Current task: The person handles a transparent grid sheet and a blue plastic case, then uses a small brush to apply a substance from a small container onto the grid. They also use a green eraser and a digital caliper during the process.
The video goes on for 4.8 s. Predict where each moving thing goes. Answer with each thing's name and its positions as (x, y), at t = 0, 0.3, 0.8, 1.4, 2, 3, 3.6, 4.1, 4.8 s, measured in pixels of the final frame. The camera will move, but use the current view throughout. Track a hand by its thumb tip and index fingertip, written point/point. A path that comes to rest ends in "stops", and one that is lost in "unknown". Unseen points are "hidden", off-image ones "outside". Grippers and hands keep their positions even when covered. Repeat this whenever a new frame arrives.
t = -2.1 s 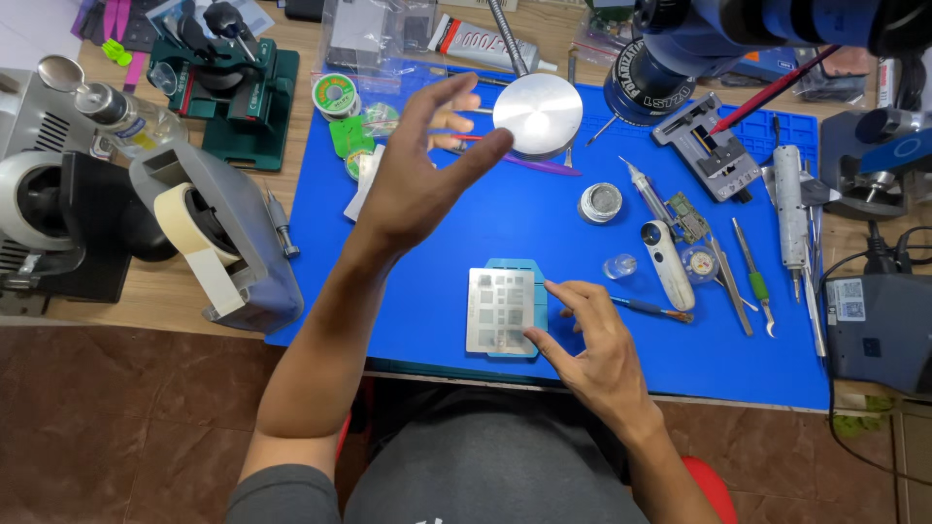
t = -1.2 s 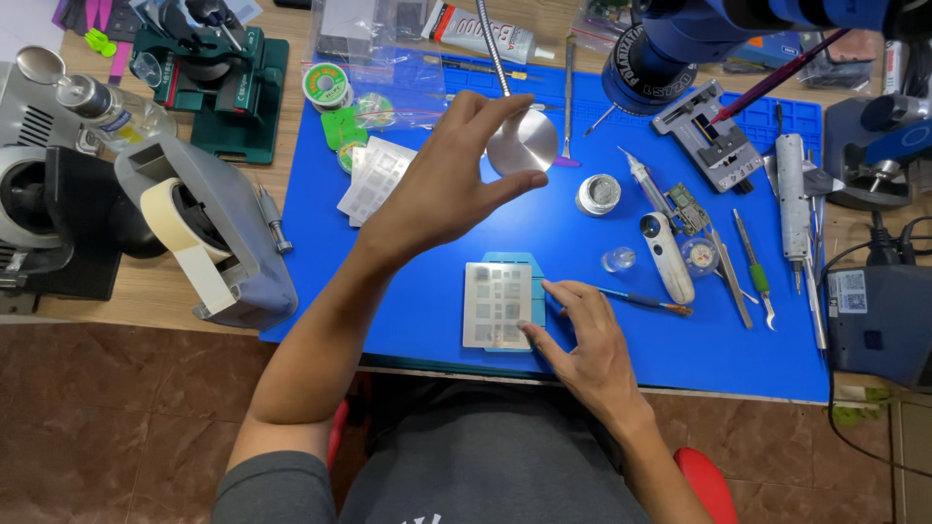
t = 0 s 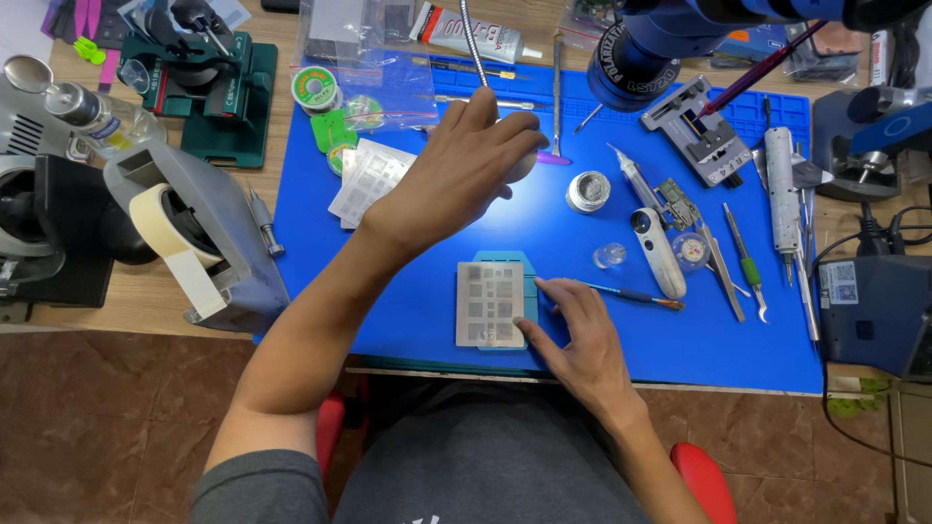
silver gooseneck lamp head: (513, 154) (499, 155) (495, 152) stops
metal grid stencil sheet: (489, 304) (489, 304) (489, 304) (480, 301) (491, 287) (555, 289) (534, 250) (524, 241) (519, 218)
teal plastic stencil base: (508, 300) (508, 300) (508, 300) (497, 295) (484, 269) (484, 276) (449, 272) (465, 267) (465, 290)
left hand: (502, 189)/(541, 145) (492, 155)/(515, 148) (514, 164)/(517, 85) (468, 351)/(476, 275) (489, 341)/(475, 267) (489, 304)/(461, 235) (441, 276)/(432, 215) (455, 269)/(441, 217) (455, 283)/(462, 230)
right hand: (521, 324)/(537, 281) (518, 322)/(536, 279) (518, 323)/(536, 278) (510, 346)/(518, 281) (515, 318)/(530, 275) (599, 294)/(587, 274) (573, 277)/(572, 247) (551, 274)/(560, 237) (489, 276)/(509, 252)

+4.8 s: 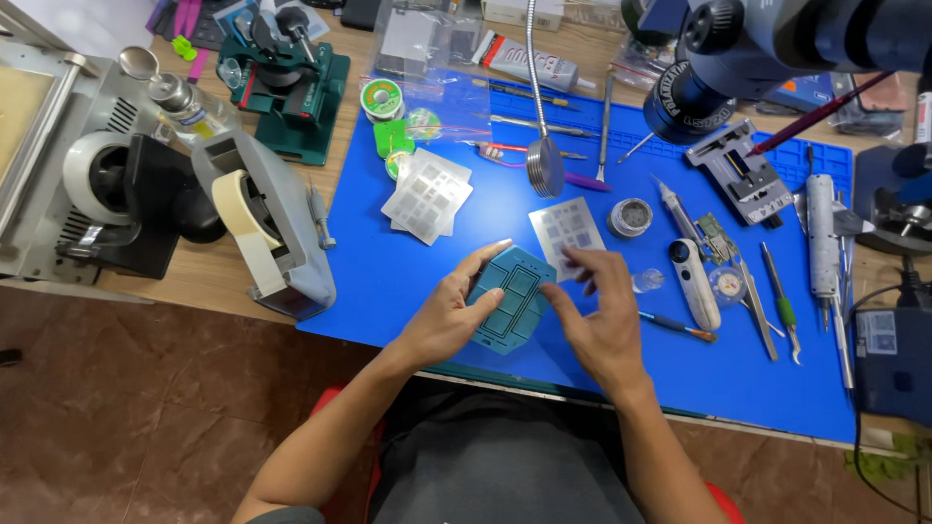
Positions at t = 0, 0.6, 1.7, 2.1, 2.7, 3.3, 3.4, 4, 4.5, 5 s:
metal grid stencil sheet: (566, 237) (566, 237) (579, 260) (543, 275) (545, 280) (543, 273) (545, 275) (544, 275) (525, 276) (516, 272)
teal plastic stencil base: (510, 298) (500, 306) (499, 282) (517, 277) (519, 279) (521, 276) (520, 278) (518, 277) (512, 263) (519, 255)
left hand: (503, 290)/(512, 241) (497, 291)/(511, 246) (486, 280)/(490, 223) (497, 258)/(514, 221) (495, 260)/(513, 222) (507, 253)/(512, 218) (506, 252)/(515, 219) (517, 259)/(516, 217) (482, 238)/(489, 213) (479, 240)/(486, 218)
right hand: (536, 287)/(557, 266) (511, 265)/(532, 270) (608, 249)/(608, 223) (557, 257)/(553, 242) (561, 258)/(563, 249) (562, 248)/(571, 242) (561, 249)/(572, 242) (555, 251)/(569, 243) (557, 264)/(569, 265) (550, 278)/(555, 263)

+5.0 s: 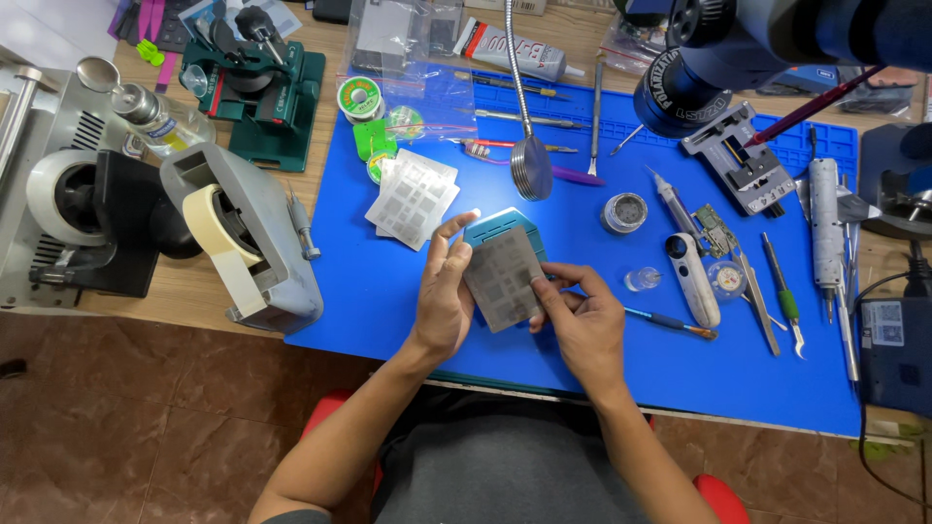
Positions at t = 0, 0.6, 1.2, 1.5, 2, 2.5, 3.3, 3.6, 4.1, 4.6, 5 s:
metal grid stencil sheet: (504, 278) (494, 276) (493, 274) (503, 284) (497, 282) (496, 282) (502, 288) (500, 288) (501, 295) stops
teal plastic stencil base: (507, 259) (509, 263) (511, 268) (522, 282) (517, 280) (517, 283) (520, 292) (520, 292) (523, 298) (528, 300) (533, 297)
left hand: (464, 247)/(471, 222) (494, 262)/(481, 221) (498, 263)/(491, 221) (509, 267)/(506, 223) (473, 242)/(459, 251) (474, 243)/(458, 255) (489, 248)/(479, 255) (512, 265)/(488, 249) (524, 270)/(503, 269) (539, 282)/(534, 290) (523, 269)/(530, 270)
right hand: (539, 282)/(544, 266) (527, 278)/(536, 261) (520, 284)/(545, 285) (535, 271)/(546, 235) (549, 269)/(541, 236) (549, 271)/(541, 241) (528, 275)/(541, 256) (533, 274)/(541, 255) (533, 271)/(535, 234) (540, 279)/(546, 243) (547, 294)/(569, 256)

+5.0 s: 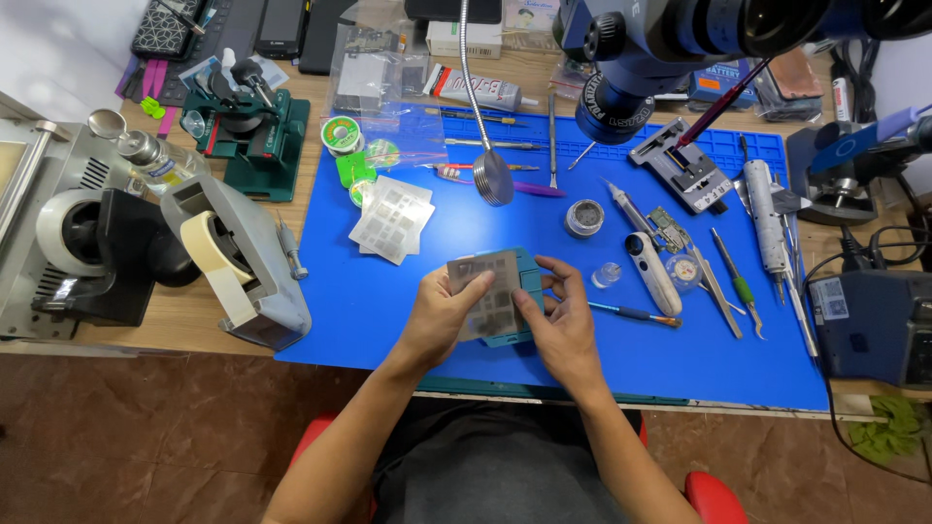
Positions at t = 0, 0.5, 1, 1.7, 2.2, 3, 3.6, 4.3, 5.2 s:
metal grid stencil sheet: (484, 295) (484, 298) (487, 297) (491, 290) (483, 276) (486, 281) (489, 306) (497, 300) (494, 300)
teal plastic stencil base: (507, 297) (507, 300) (509, 296) (502, 272) (489, 258) (493, 262) (508, 296) (514, 301) (513, 303)
left hand: (494, 269)/(501, 271) (498, 278)/(496, 268) (488, 282)/(491, 260) (459, 262)/(467, 249) (449, 254)/(459, 235) (451, 259)/(458, 238) (482, 281)/(494, 251) (481, 289)/(496, 285) (500, 216)/(502, 153)
right hand: (519, 292)/(536, 258) (518, 294)/(537, 254) (518, 291)/(541, 249) (548, 285)/(569, 256) (524, 292)/(538, 277) (529, 292)/(552, 276) (530, 302)/(542, 277) (546, 297)/(534, 288) (566, 309)/(564, 309)

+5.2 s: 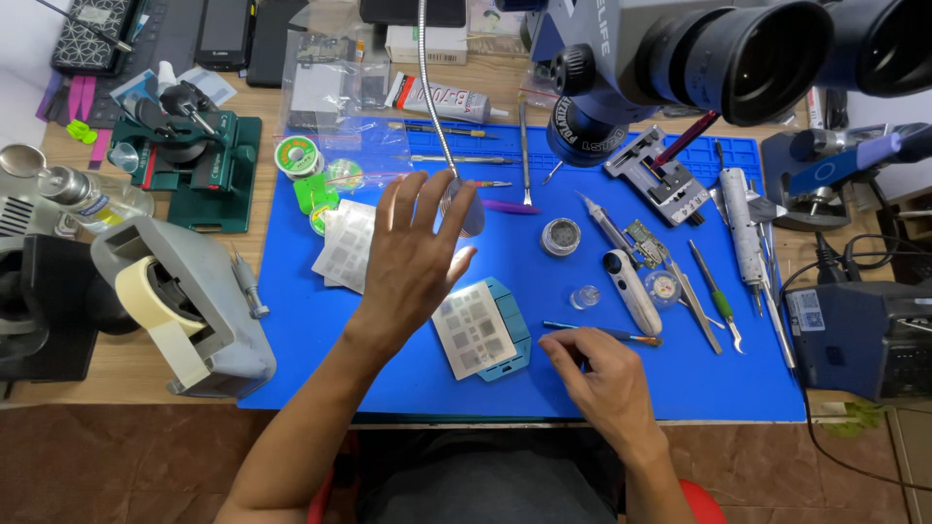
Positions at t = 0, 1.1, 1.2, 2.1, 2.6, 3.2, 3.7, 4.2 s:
silver gooseneck lamp head: (465, 208) (477, 170) (473, 181) (465, 188) stops
small blue-handled brush: (601, 332) (601, 332) (601, 332) (599, 329) (621, 354) (693, 275) stops
left hand: (473, 245)/(471, 184) (517, 187)/(441, 109) (508, 200)/(440, 118) (425, 201)/(427, 196) (415, 266)/(421, 254) (473, 492)/(464, 479) (421, 385)/(430, 363) (421, 401)/(413, 381)
right hand: (546, 345)/(544, 344) (556, 355)/(551, 346) (560, 353)/(557, 341) (611, 339)/(616, 328) (639, 364)/(639, 358) (570, 495)/(563, 480) (572, 373)/(578, 351) (566, 413)/(565, 385)

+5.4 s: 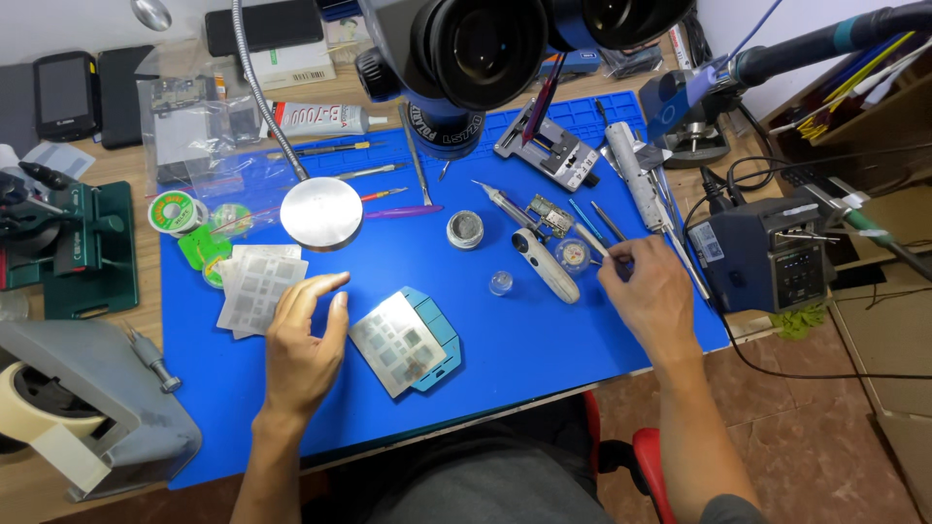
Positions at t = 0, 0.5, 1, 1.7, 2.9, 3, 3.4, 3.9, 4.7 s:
dark metal tweezers: (617, 236) (617, 224) (603, 221) stops
long metal spatula: (417, 157) (417, 157) (417, 157) (409, 157) (540, 328) (520, 319) (492, 230) (493, 271) (491, 263)
small white jar of gray paste: (465, 229) (465, 229) (465, 229) (465, 229) (429, 232) (407, 237) (375, 250) (388, 248) (397, 247)
small clear plastic cap: (501, 282) (501, 282) (501, 282) (501, 282) (501, 282) (495, 285) (464, 209) (445, 212) (445, 212)
left hand: (341, 294)/(349, 277) (312, 291)/(340, 318) (312, 297)/(329, 304) (299, 295)/(305, 291) (439, 251)/(423, 208) (423, 258)/(405, 222) (393, 262)/(360, 213) (387, 263)/(363, 228) (406, 266)/(379, 224)
right hand: (607, 260)/(613, 254) (610, 221)/(612, 212) (462, 238)/(457, 233) (417, 187)/(417, 168) (496, 298)/(503, 269) (485, 295)/(496, 270) (460, 223)/(472, 201) (437, 256)/(425, 242) (440, 250)/(440, 240)

